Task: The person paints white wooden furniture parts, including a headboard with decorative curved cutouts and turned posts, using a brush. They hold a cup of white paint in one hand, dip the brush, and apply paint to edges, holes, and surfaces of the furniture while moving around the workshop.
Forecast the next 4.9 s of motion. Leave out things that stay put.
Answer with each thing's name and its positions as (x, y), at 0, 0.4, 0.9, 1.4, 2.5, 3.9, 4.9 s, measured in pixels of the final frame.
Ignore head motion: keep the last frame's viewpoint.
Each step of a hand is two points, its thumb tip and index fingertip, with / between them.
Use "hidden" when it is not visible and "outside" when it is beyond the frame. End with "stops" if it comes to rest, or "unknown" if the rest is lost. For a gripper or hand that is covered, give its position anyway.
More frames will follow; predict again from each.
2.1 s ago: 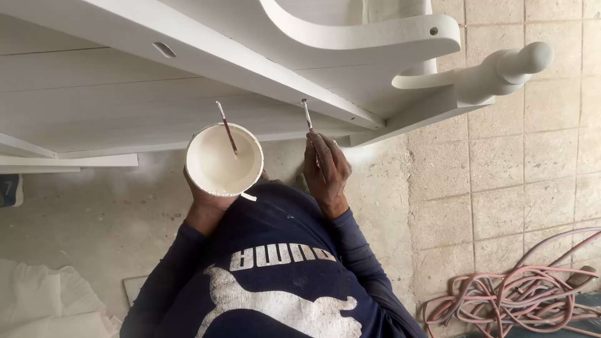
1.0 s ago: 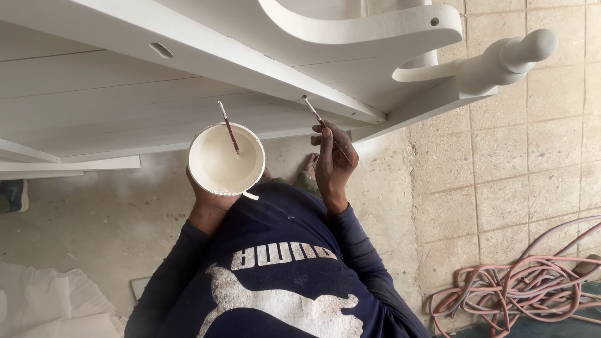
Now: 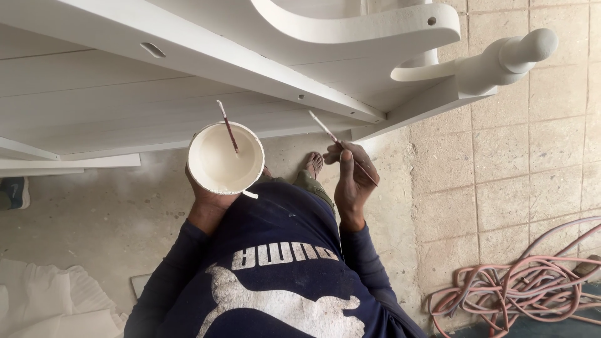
white paint cup with spare brush: (225, 159) (258, 164) (282, 174) (302, 174) (336, 170) (314, 161) (316, 160)
thin red-handled paintbrush: (344, 147) (321, 187) (309, 190) (336, 204) (365, 186) (367, 138) (372, 135)
left hand: (198, 146)/(222, 135) (221, 141)/(253, 133) (245, 147)/(276, 140) (269, 150)/(299, 145) (333, 170)/(322, 141) (302, 141)/(319, 142) (304, 140)/(321, 142)
right hand: (346, 154)/(341, 144) (317, 187)/(317, 183) (303, 194)/(305, 186) (345, 216)/(344, 212) (374, 187)/(364, 187) (366, 139)/(369, 138) (373, 136)/(372, 133)

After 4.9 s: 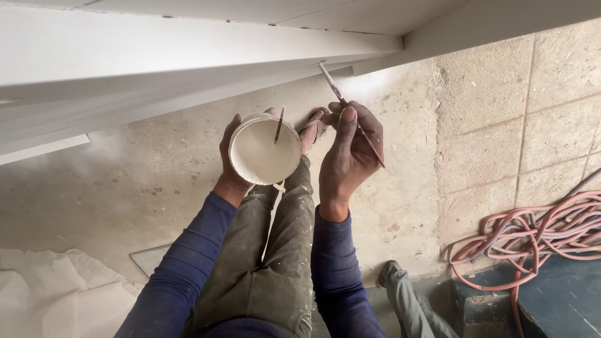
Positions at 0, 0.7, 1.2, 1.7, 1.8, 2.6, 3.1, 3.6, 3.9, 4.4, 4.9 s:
white paint cup with spare brush: (265, 149) (266, 149) (262, 149) (263, 148) (261, 149) (257, 147) (260, 147) (276, 149) (283, 154) (276, 153) (282, 150)
thin red-handled paintbrush: (350, 113) (353, 111) (348, 115) (347, 118) (341, 118) (338, 116) (348, 119) (315, 178) (321, 187) (311, 193) (328, 185)
left hand: (236, 118)/(271, 114) (237, 117)/(273, 114) (237, 116)/(277, 112) (236, 115)/(276, 110) (235, 115)/(275, 110) (231, 115)/(268, 112) (238, 113)/(277, 110) (248, 117)/(281, 113) (265, 134)/(272, 119) (249, 124)/(274, 117) (276, 138)/(271, 108)
right hand: (350, 115)/(351, 106) (360, 119)/(353, 106) (354, 123)/(349, 113) (354, 132)/(349, 122) (345, 131)/(341, 122) (343, 127)/(339, 119) (358, 133)/(352, 123) (307, 178)/(311, 173) (314, 188)/(317, 183) (313, 203)/(315, 197) (334, 185)/(331, 182)

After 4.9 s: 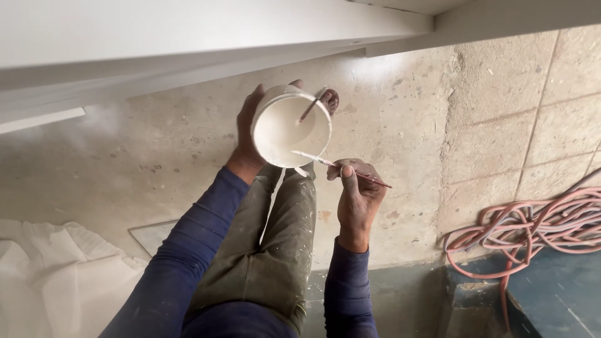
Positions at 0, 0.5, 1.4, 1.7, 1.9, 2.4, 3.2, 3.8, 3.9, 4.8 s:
white paint cup with spare brush: (291, 128) (295, 123) (296, 112) (294, 113) (293, 111) (292, 115) (288, 117) (284, 119) stops
thin red-handled paintbrush: (340, 168) (363, 164) (355, 102) (352, 101) (351, 103) (346, 103) (347, 103) (345, 108) (346, 109) (354, 105)
left hand: (286, 115)/(280, 81) (260, 85)/(288, 82) (260, 76)/(294, 76) (257, 77)/(292, 76) (257, 77)/(291, 76) (257, 79)/(292, 78) (254, 80)/(289, 80) stops
right hand: (346, 168)/(342, 165) (365, 169)/(371, 166) (351, 96)/(361, 109) (349, 91)/(359, 102) (347, 95)/(357, 108) (341, 92)/(351, 105) (342, 91)/(352, 105) (339, 98)/(351, 112) (339, 101)/(352, 111) (349, 99)/(362, 103)

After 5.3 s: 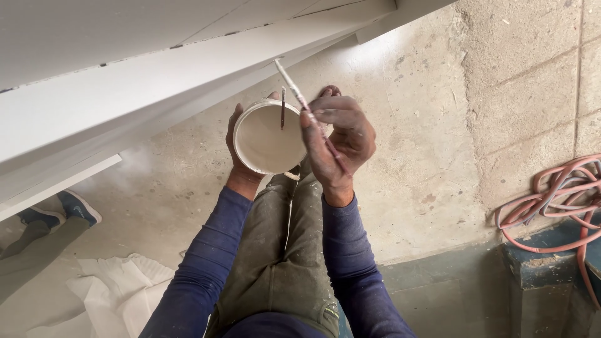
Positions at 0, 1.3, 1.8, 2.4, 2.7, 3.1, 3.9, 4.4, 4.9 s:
white paint cup with spare brush: (270, 137) (271, 138) (271, 136) (274, 138) (276, 140) (264, 143) (256, 148) (268, 181) (255, 228)
thin red-handled paintbrush: (312, 116) (314, 117) (314, 115) (321, 115) (376, 112) (367, 134) (357, 158) (371, 200) (369, 203)
left hand: (237, 110)/(270, 102) (239, 109)/(277, 100) (240, 108)/(276, 98) (243, 110)/(280, 99) (243, 110)/(283, 99) (229, 118)/(262, 108) (219, 118)/(262, 108) (234, 143)/(283, 136) (215, 188)/(268, 182)
right hand: (309, 115)/(319, 121) (307, 116)/(320, 117) (303, 113)/(318, 112) (318, 117)/(329, 117) (376, 150)/(373, 122) (281, 58)/(393, 41) (306, 185)/(360, 149) (335, 216)/(368, 193) (343, 208)/(365, 196)

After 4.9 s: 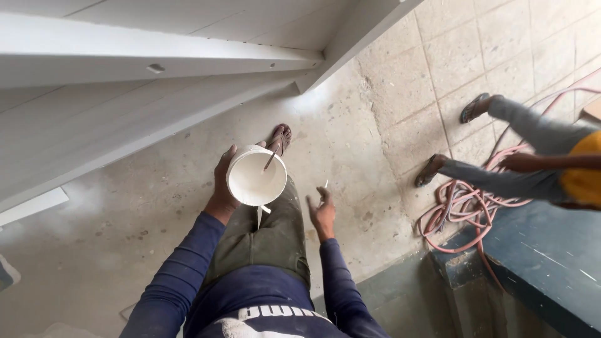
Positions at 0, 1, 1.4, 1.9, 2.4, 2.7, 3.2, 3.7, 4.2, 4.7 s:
white paint cup with spare brush: (256, 177) (210, 218) (210, 226) (293, 210) (258, 228) (201, 254) (77, 314) outside outside outside
thin red-handled paintbrush: (325, 191) hidden hidden (417, 168) (361, 184) (226, 268) outside outside outside outside
left hand: (232, 146)/(264, 145) (205, 211)/(194, 199) (170, 223)/(191, 208) (250, 217)/(274, 188) (208, 249)/(231, 212) (153, 284)/(173, 242) outside/(48, 315) outside outside outside
right hand: (306, 197)/(321, 186) (307, 216)/(332, 196) (350, 190)/(357, 180) (416, 168)/(405, 164) (367, 181)/(348, 179) (223, 273)/(214, 266) outside outside outside outside

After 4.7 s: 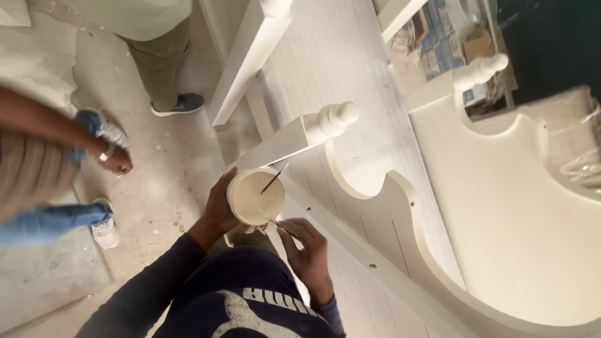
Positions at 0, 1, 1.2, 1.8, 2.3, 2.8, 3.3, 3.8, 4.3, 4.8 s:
white paint cup with spare brush: (256, 196) (292, 168) (291, 160) (278, 163) (315, 186) (331, 193) (326, 195) (324, 184) stops
thin red-handled paintbrush: (282, 228) (325, 200) (324, 191) (315, 200) (356, 221) (382, 230) (477, 234) (463, 208) (452, 202) (443, 190)
left hand: (233, 169)/(256, 174) (273, 139)/(295, 148) (276, 127)/(295, 136) (288, 143)/(305, 161) (317, 151)/(333, 172) (325, 157)/(338, 173) (323, 158)/(339, 177) (319, 149)/(335, 167) stops
right hand: (280, 231)/(281, 225) (322, 204)/(324, 197) (320, 192)/(326, 188) (313, 198)/(311, 196) (361, 227)/(357, 217) (383, 234)/(387, 226) (472, 230)/(499, 221) (450, 206)/(475, 183) (439, 202)/(462, 177) (431, 193)/(454, 165)

